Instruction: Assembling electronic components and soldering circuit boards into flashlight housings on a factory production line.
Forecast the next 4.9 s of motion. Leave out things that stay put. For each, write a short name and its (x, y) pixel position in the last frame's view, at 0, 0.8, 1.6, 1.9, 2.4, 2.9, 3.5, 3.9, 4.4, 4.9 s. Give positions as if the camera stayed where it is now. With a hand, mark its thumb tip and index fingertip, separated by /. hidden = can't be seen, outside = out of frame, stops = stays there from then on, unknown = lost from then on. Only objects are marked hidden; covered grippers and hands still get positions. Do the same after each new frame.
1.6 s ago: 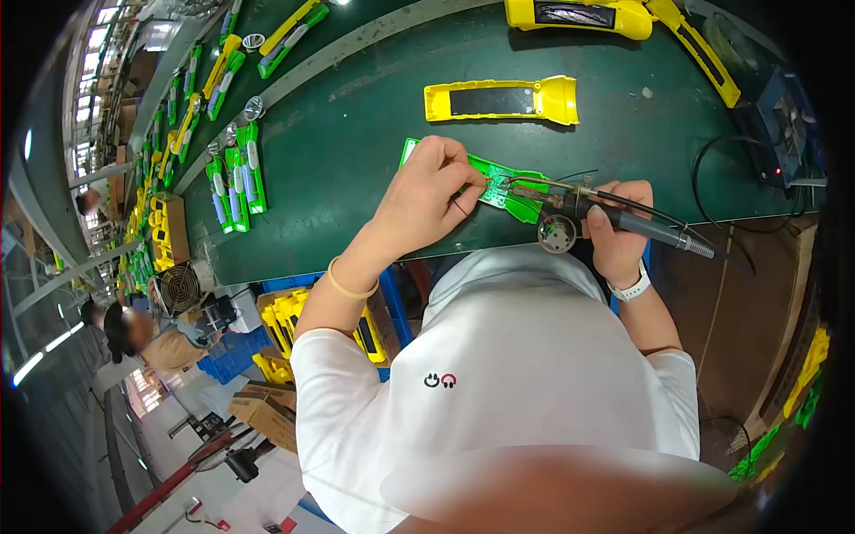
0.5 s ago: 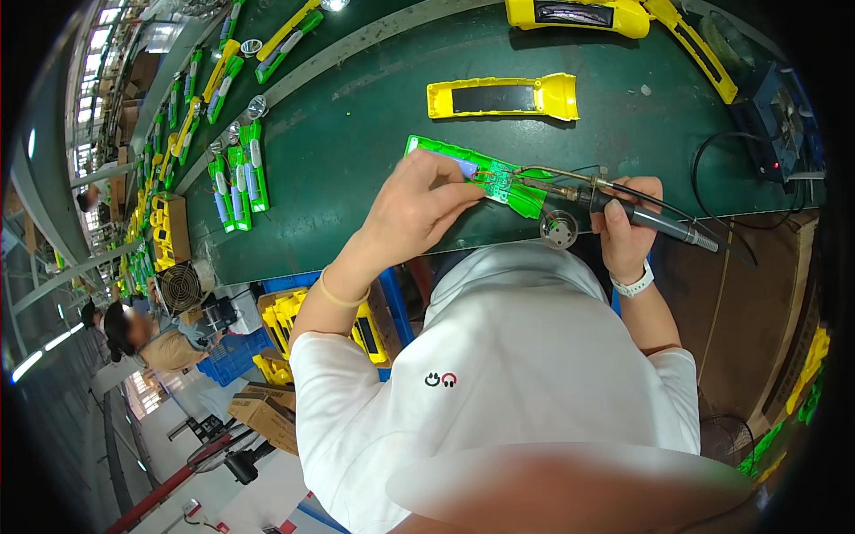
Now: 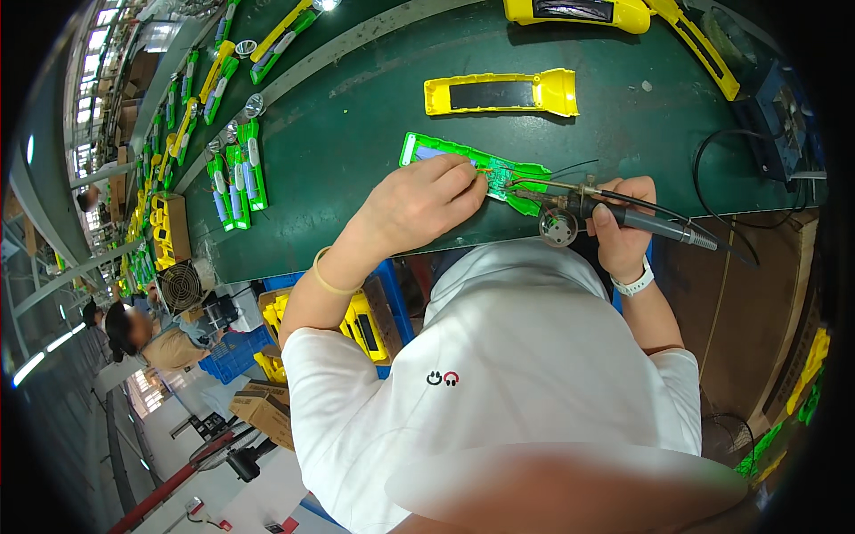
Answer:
soldering iron with solder feed tube: (615, 212) (630, 152) (619, 130) (626, 176) (617, 170) (611, 134) (610, 130) (613, 132) (554, 142) (542, 133)
green flashlight half with circuit board: (478, 172) (478, 173) (450, 160) (449, 160) (449, 159) (449, 156) (451, 159) (453, 168) stops
yellow flashlight half with solar panel: (501, 95) (501, 95) (486, 123) (487, 126) (488, 125) (483, 126) (485, 131) (489, 128) (474, 126) (471, 126)
left hand: (463, 197)/(478, 184) (472, 198)/(489, 176) (492, 150)/(498, 136) (492, 147)/(494, 141) (492, 144)/(494, 139) (495, 141)/(497, 136) (503, 151)/(501, 140) (446, 145)/(444, 118) (434, 130)/(438, 124) (429, 124)/(431, 124)
right hand: (592, 208)/(613, 199) (658, 165)/(635, 131) (642, 135)/(621, 111) (607, 172)/(624, 161) (585, 164)/(604, 153) (603, 129)/(611, 112) (595, 121)/(599, 109) (598, 134)/(611, 115) (524, 141)/(546, 127) (516, 133)/(534, 121)

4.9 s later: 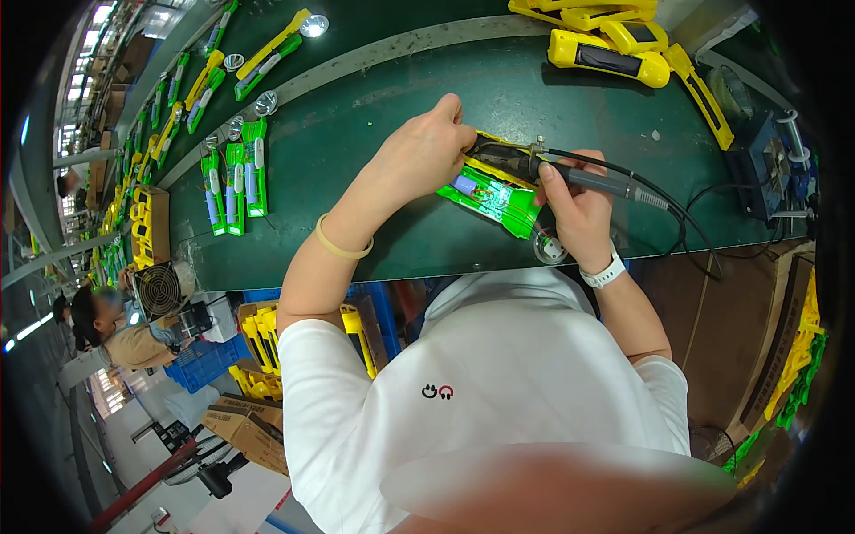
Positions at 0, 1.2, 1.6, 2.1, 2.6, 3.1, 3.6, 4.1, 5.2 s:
soldering iron with solder feed tube: (568, 174) (732, 129) (750, 163) (712, 224) (755, 260) (745, 245) (654, 151) (657, 149) (713, 178)
green flashlight half with circuit board: (478, 194) (478, 194) (478, 209) (388, 7) stops
yellow flashlight half with solar panel: (501, 158) (542, 168) (531, 199) outside (381, 3) stops
yellow flashlight half with solar panel: (701, 95) (705, 90) (723, 100) (723, 100) (710, 97) (626, 159) (548, 149) (548, 149) (511, 132)
green flashlight half with circuit board: hidden outside outside outside outside outside outside outside (567, 185)
left hand: (458, 150)/(459, 149) (461, 145)/(466, 137) (452, 208)/(464, 172) (374, 29)/(348, 8) (711, 117)/(713, 112) (603, 183)/(623, 190) outside outside (526, 214)/(533, 171)
right hand: (545, 171)/(561, 161) (723, 112)/(729, 104) (753, 163)/(750, 140) (721, 248)/(716, 210) (755, 306)/(762, 269) (751, 286)/(751, 239) (672, 186)/(662, 145) (665, 169)/(653, 135) (714, 177)/(716, 166)

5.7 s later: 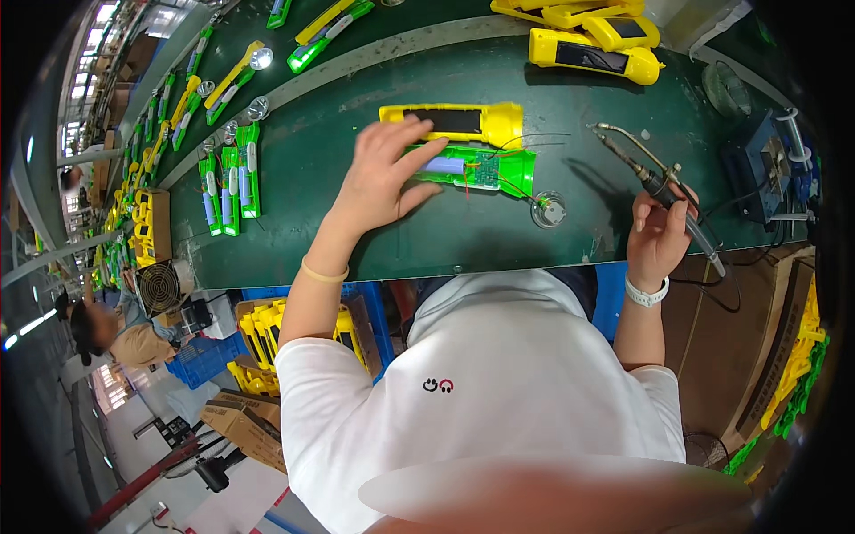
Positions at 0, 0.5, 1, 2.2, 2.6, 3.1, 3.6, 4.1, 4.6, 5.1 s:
soldering iron with solder feed tube: (660, 192) (615, 209) (594, 216) (598, 220) (597, 224) (595, 222) (631, 212) (647, 212) (630, 180) (630, 181)
yellow flashlight half with solar panel: (452, 123) (478, 126) (478, 126) (478, 126) (478, 126) (478, 126) (483, 125) (491, 122) (490, 137) (492, 137)
left hand: (432, 185)/(441, 141) (462, 199)/(471, 184) (466, 187)/(466, 178) (444, 199)/(449, 190) (458, 192)/(477, 185) (460, 192)/(479, 186) (500, 157)/(497, 148) (507, 159)/(510, 151) (499, 149)/(499, 147) (499, 149)/(502, 146)
right hand: (682, 207)/(672, 185) (608, 209)/(620, 193) (574, 211)/(593, 202) (583, 216)/(601, 207) (578, 218)/(600, 211) (575, 218)/(594, 208) (635, 213)/(638, 202) (655, 213)/(655, 204) (608, 174)/(626, 166) (608, 171)/(627, 166)

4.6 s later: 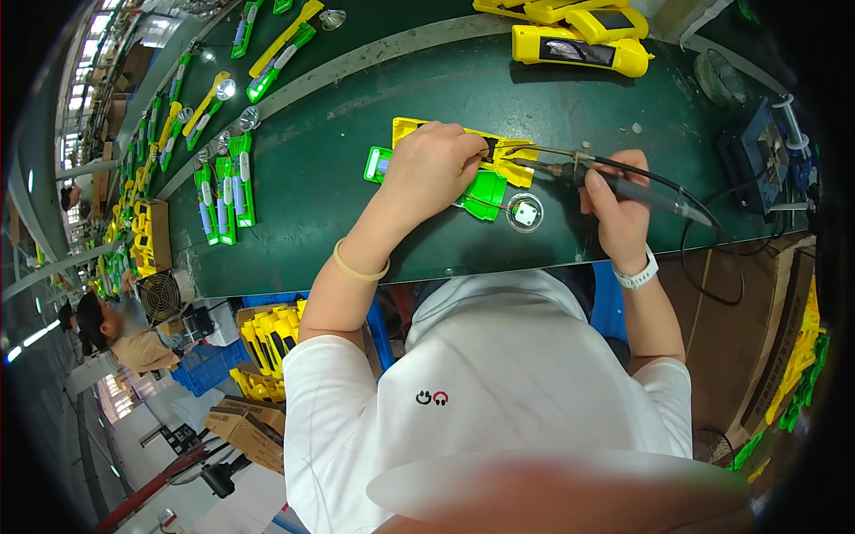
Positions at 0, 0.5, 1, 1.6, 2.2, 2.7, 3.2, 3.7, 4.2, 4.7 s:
soldering iron with solder feed tube: (612, 184) (612, 184) (588, 136) (620, 167) (589, 179) (558, 176) (643, 195) (655, 202) (663, 204) (667, 226)
yellow flashlight half with solar panel: (466, 147) (468, 147) (474, 147) (519, 164) (500, 158) (491, 156) (509, 162) (515, 162) (501, 191) outside
green flashlight half with circuit board: (437, 182) (438, 180) (442, 178) (477, 196) (473, 196) (473, 196) (473, 196) (473, 196) (472, 216) outside
left hand: (475, 159)/(475, 156) (476, 158)/(478, 155) (483, 158)/(482, 156) (516, 175)/(511, 168) (451, 153)/(455, 146) (448, 156)/(452, 148) (448, 154)/(453, 149) (450, 150)/(455, 143) (447, 216)/(461, 176) (366, 10)/outside
right hand: (588, 179)/(607, 169) (588, 175)/(608, 169) (571, 132)/(578, 118) (610, 161)/(614, 151) (579, 169)/(593, 164) (536, 174)/(555, 164) (641, 188)/(645, 181) (664, 203)/(663, 194) (676, 208)/(671, 196) (675, 226)/(672, 209)

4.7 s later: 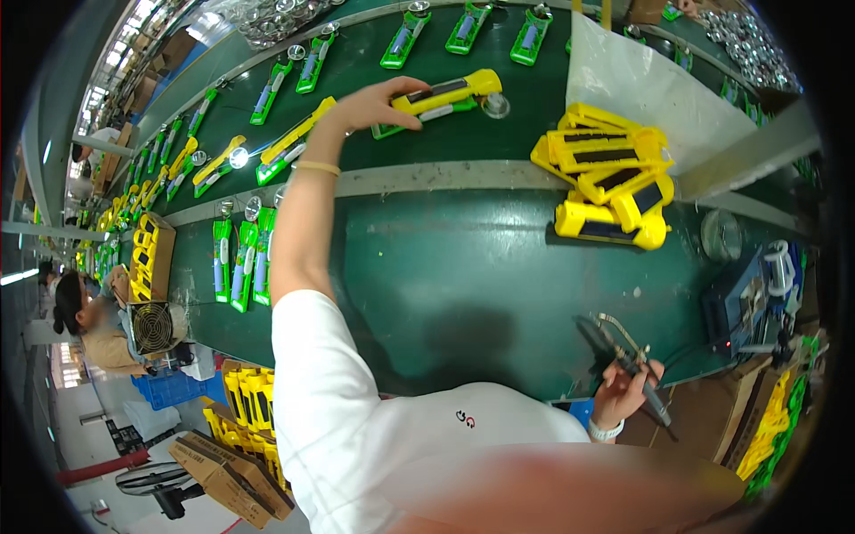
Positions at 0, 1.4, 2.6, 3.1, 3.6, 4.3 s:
soldering iron with solder feed tube: (637, 375) (654, 361) (607, 360) (595, 358) (606, 363) (599, 368)
yellow flashlight half with solar panel: (446, 92) (430, 160) stops
green flashlight half with circuit board: (427, 115) (454, 193) stops
yellow flashlight half with solar panel: (611, 227) (611, 263) (524, 289) stops
green flashlight half with circuit board: (530, 36) (585, 294) (508, 326) stops
left hand: (416, 118)/(423, 87) (542, 299)/(566, 271) (501, 330)/(504, 325) (500, 330)/(504, 326) (506, 332)/(509, 322) (499, 330)/(511, 329)
right hand: (644, 377)/(646, 359) (656, 356)/(658, 346) (599, 354)/(612, 347) (577, 355)/(596, 349) (594, 360)/(611, 350) (591, 366)/(606, 359)

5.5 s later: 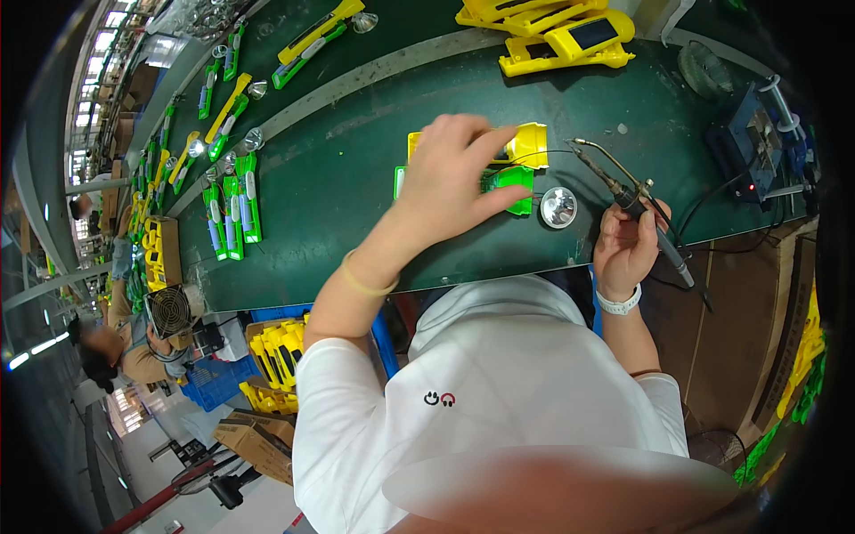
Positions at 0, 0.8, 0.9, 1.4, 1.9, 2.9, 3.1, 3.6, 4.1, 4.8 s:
soldering iron with solder feed tube: (636, 211) (611, 169) (614, 183) (594, 197) (600, 181) (586, 182) (593, 167) (547, 179) (529, 177) (627, 53)
yellow flashlight half with solar panel: (478, 147) (478, 161) (476, 162) (478, 162) (478, 161) (479, 166) (481, 165) (469, 160) (470, 162) (480, 176)
green flashlight half with circuit board: (468, 187) (439, 190) (437, 191) (439, 191) (439, 190) (441, 202) stops
left hand: (513, 185)/(514, 146) (484, 175)/(486, 171) (483, 177)/(485, 172) (483, 176)/(486, 172) (484, 174)/(487, 169) (438, 186)/(436, 168) (461, 204)/(460, 173) (428, 157)/(428, 151) (424, 161)/(428, 159) (422, 166)/(426, 161)
right hand: (650, 211)/(644, 198) (605, 162)/(610, 155) (609, 173)/(616, 168) (569, 194)/(586, 183) (586, 177)/(599, 163) (570, 177)/(586, 164) (584, 165)/(596, 157) (525, 178)/(545, 166) (502, 176)/(523, 167) (627, 44)/(621, 25)

